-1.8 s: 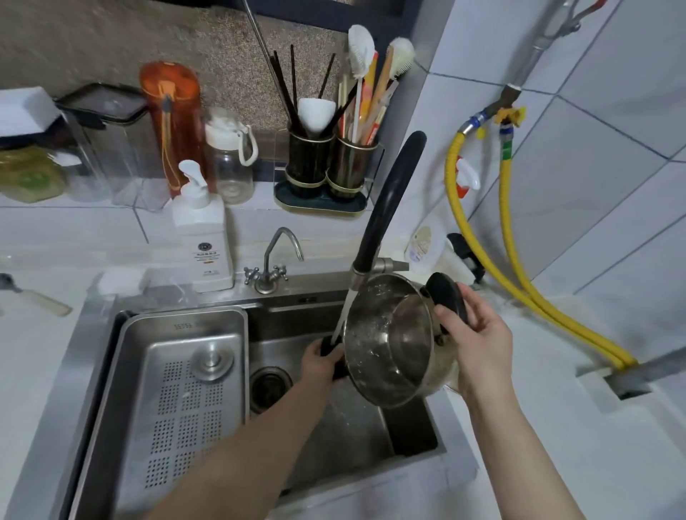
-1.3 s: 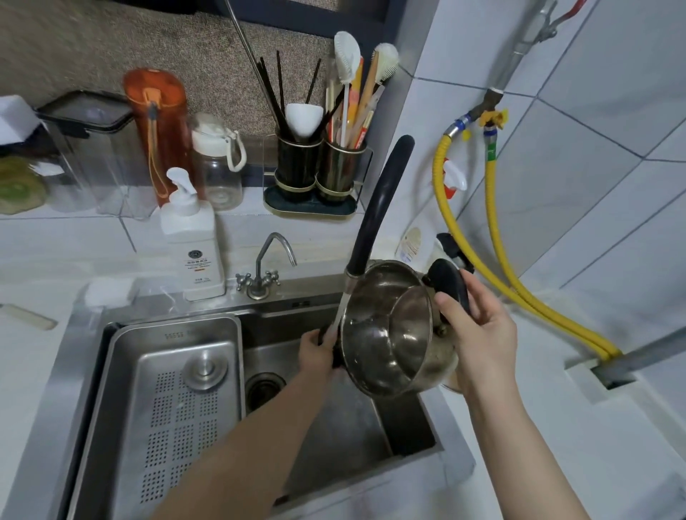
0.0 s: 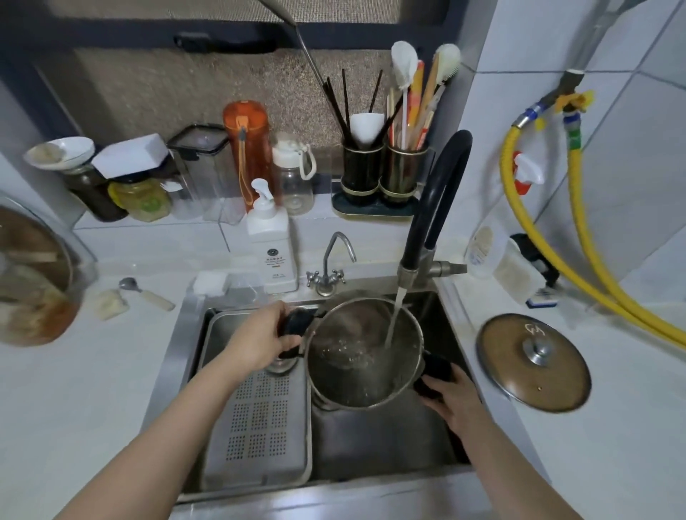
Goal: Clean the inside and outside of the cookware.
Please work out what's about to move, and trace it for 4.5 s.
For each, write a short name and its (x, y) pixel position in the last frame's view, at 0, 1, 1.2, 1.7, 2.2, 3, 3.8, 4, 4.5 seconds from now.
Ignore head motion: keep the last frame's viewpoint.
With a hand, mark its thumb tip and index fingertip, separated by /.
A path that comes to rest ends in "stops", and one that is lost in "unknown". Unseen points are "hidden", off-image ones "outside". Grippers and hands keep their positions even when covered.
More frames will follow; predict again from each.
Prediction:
steel pot with black handles: (363, 353) (393, 348) (398, 362) (384, 367) (380, 361) (385, 354) (388, 346) (405, 343) (408, 339)
left hand: (300, 338)/(292, 321) (401, 323)/(400, 303) (408, 322)/(400, 305) (386, 296)/(381, 295) (365, 289)/(362, 288) (382, 333)/(382, 319) (365, 321)/(358, 309) (383, 324)/(378, 312) (391, 328)/(384, 311)
right hand: (421, 378)/(431, 364) (420, 339)/(420, 321) (418, 331)/(414, 322) (385, 327)/(380, 313) (392, 345)/(383, 341) (384, 311)/(385, 323) (401, 294)/(394, 295) (427, 285)/(428, 273) (436, 281)/(443, 272)

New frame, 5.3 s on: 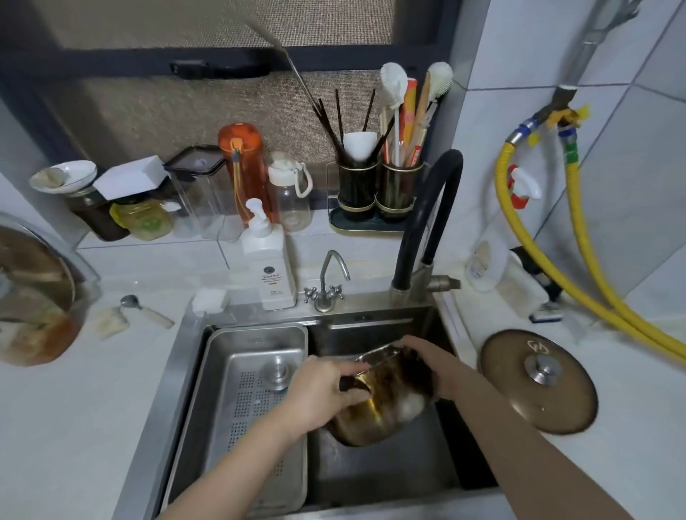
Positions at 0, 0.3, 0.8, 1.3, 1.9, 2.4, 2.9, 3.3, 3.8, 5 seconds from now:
steel pot with black handles: (382, 397) (366, 388) (367, 384) (377, 373) (351, 377) (353, 368) (349, 356) (364, 348) (366, 390) (646, 503)
left hand: (373, 392)/(373, 361) (338, 373)/(337, 352) (313, 392)/(274, 359) (317, 404)/(312, 379) (285, 396)/(283, 370) (280, 387)/(273, 365) (270, 385)/(262, 378) (279, 383)/(273, 372) (298, 395)/(284, 387) (534, 461)/(529, 451)
right hand: (388, 344)/(390, 363) (392, 372)/(397, 349) (396, 408)/(416, 365) (401, 417)/(427, 363) (430, 392)/(441, 365) (440, 361)/(447, 356) (436, 379)/(452, 380) (456, 400)/(475, 385) (457, 405)/(470, 371) outside

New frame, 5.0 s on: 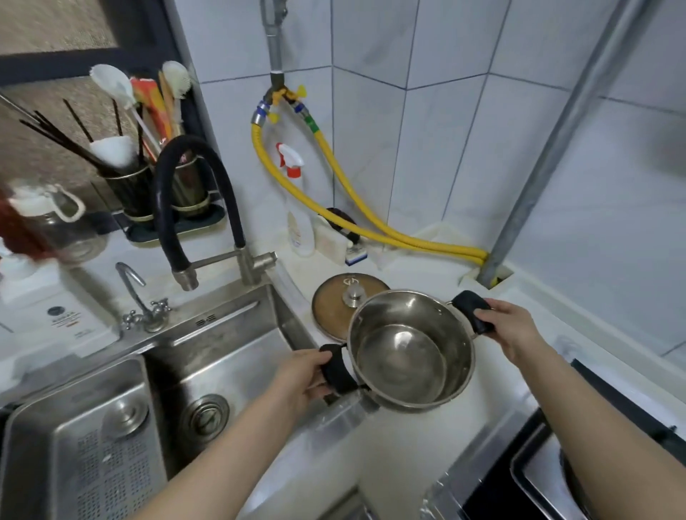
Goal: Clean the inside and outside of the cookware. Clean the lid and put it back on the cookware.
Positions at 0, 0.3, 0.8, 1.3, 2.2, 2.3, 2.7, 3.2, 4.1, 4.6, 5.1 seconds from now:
steel pot with black handles: (411, 350) (445, 352) (454, 352) (382, 315) stops
brown glass lid with metal knob: (348, 303) (348, 303) (348, 303) (348, 303) (328, 308) (308, 312) (241, 338) (212, 333) (220, 332) (228, 337) (186, 359)
left hand: (330, 359)/(330, 354) (364, 369)/(360, 366) (378, 372)/(372, 367) (347, 354)/(343, 349) (266, 355)/(267, 352) (254, 342)/(255, 344) (205, 342)/(204, 329) (191, 322)/(193, 309) (202, 314)/(207, 307) (196, 316)/(204, 310) (147, 340)/(153, 333)
right hand: (475, 313)/(476, 303) (504, 320)/(502, 311) (510, 327)/(509, 317) (425, 292)/(424, 276) (324, 296)/(321, 281) (301, 298)/(302, 283) (242, 328)/(241, 308) (258, 264)/(266, 251) (277, 254)/(275, 262) (244, 279)/(242, 286) (203, 300)/(198, 307)

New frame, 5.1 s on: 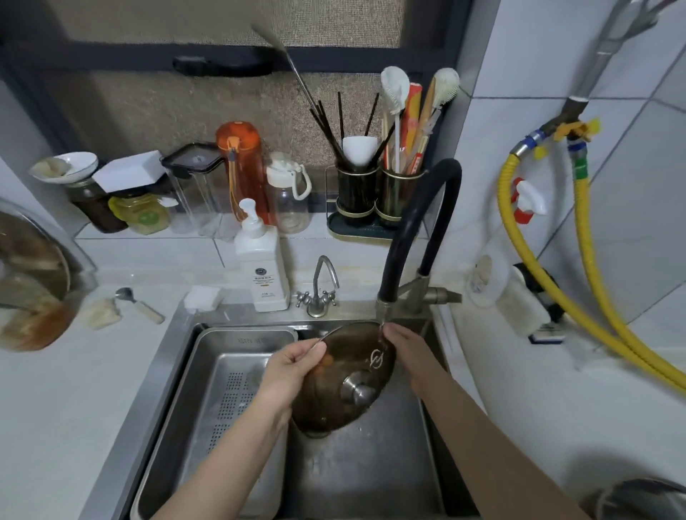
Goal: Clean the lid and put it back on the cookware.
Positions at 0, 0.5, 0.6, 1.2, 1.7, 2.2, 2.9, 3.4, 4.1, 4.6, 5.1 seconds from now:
brown glass lid with metal knob: (343, 377) (359, 369) (365, 372) (399, 364) (344, 373) (370, 363) (349, 378) (341, 367) (398, 367) (372, 355) (347, 363)
left hand: (324, 348)/(331, 343) (374, 410)/(370, 388) (365, 402)/(364, 373) (344, 362)/(346, 341) (293, 360)/(296, 358) (315, 374)/(315, 358) (325, 389)/(316, 382) (297, 350)/(303, 339) (381, 364)/(351, 323) (344, 330)/(342, 323) (325, 340)/(324, 323)
right hand: (380, 326)/(370, 329) (407, 372)/(404, 367) (408, 370)/(401, 363) (448, 355)/(446, 336) (389, 363)/(386, 353) (418, 347)/(416, 334) (394, 361)/(388, 372) (370, 349)/(381, 326) (426, 371)/(444, 346) (398, 351)/(401, 344) (368, 363)/(367, 342)

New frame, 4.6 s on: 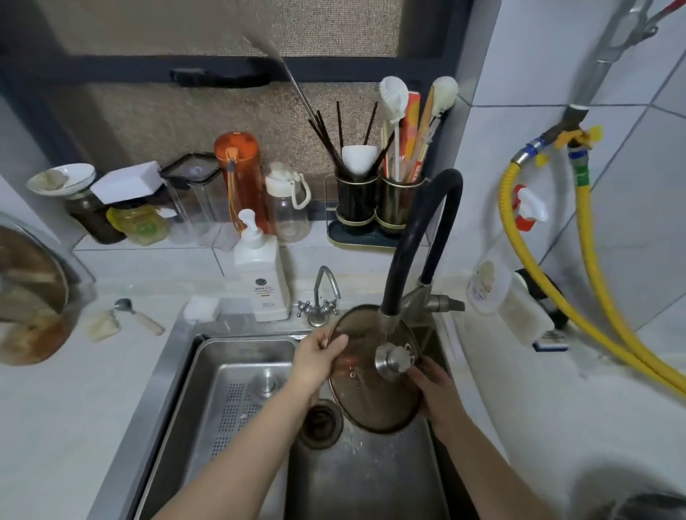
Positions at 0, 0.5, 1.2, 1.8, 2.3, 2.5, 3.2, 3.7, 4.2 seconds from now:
brown glass lid with metal knob: (375, 368) (350, 376) (398, 387) (386, 378) (379, 382) (371, 386) (341, 418) (469, 453) outside
left hand: (346, 342)/(344, 334) (327, 352)/(326, 335) (393, 360)/(395, 341) (377, 344)/(377, 338) (371, 344)/(374, 335) (357, 349)/(358, 340) (299, 385)/(306, 369) (410, 431)/(431, 413) outside/(629, 505)
right hand: (401, 362)/(404, 355) (370, 375)/(370, 354) (434, 335)/(434, 325) (429, 322)/(432, 315) (427, 334)/(428, 322) (407, 360)/(402, 359) (355, 393)/(365, 373) (477, 428)/(508, 409) outside

